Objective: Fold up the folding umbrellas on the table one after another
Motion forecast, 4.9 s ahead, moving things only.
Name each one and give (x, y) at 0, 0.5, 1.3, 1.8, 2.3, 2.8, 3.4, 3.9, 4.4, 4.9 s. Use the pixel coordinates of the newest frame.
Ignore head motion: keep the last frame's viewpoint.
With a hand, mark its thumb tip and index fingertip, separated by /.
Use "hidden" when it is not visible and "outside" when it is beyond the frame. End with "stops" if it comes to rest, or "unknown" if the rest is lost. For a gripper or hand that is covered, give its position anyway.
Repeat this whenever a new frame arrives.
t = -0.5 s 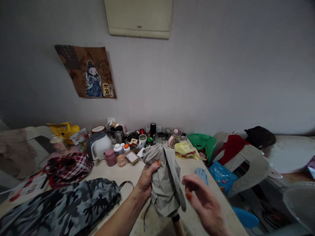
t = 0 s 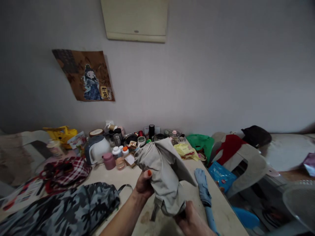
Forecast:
grey folding umbrella: (164, 177) (164, 183) (183, 186) (185, 187) (182, 188) (184, 181) (180, 178) (183, 176) (184, 179) (185, 173)
left hand: (152, 173)/(154, 169) (159, 174)/(162, 161) (191, 194)/(192, 178) (193, 198)/(194, 180) (191, 200)/(192, 187) (182, 197)/(187, 181) (183, 185)/(183, 179) (185, 206)/(181, 178) (189, 205)/(182, 186) (187, 194)/(188, 186)
right hand: (175, 213)/(176, 209) (180, 225)/(173, 208) (175, 155)/(179, 145) (194, 139)/(191, 137) (175, 167)/(180, 156) (181, 159)/(184, 151) (178, 161)/(180, 155) (181, 166)/(182, 160) (181, 165)/(185, 158) (184, 161)/(192, 155)

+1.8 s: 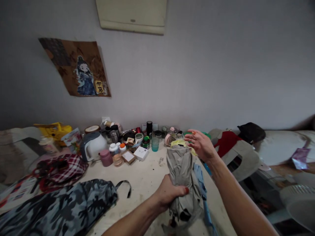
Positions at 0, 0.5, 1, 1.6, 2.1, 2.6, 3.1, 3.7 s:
grey folding umbrella: (182, 184) (179, 185) (182, 178) (177, 174) (180, 173) (182, 176) (183, 170) (186, 171)
left hand: (191, 194)/(191, 176) (189, 196)/(189, 184) (180, 194)/(184, 177) (181, 182)/(180, 176) (183, 202)/(179, 175) (186, 200)/(179, 182) (184, 190)/(185, 182) (184, 189)/(181, 189)
right hand: (192, 136)/(189, 134) (173, 164)/(178, 153) (178, 156)/(181, 148) (176, 158)/(178, 152) (178, 163)/(180, 157) (179, 162)/(183, 155) (182, 158)/(189, 152) (184, 161)/(186, 159)

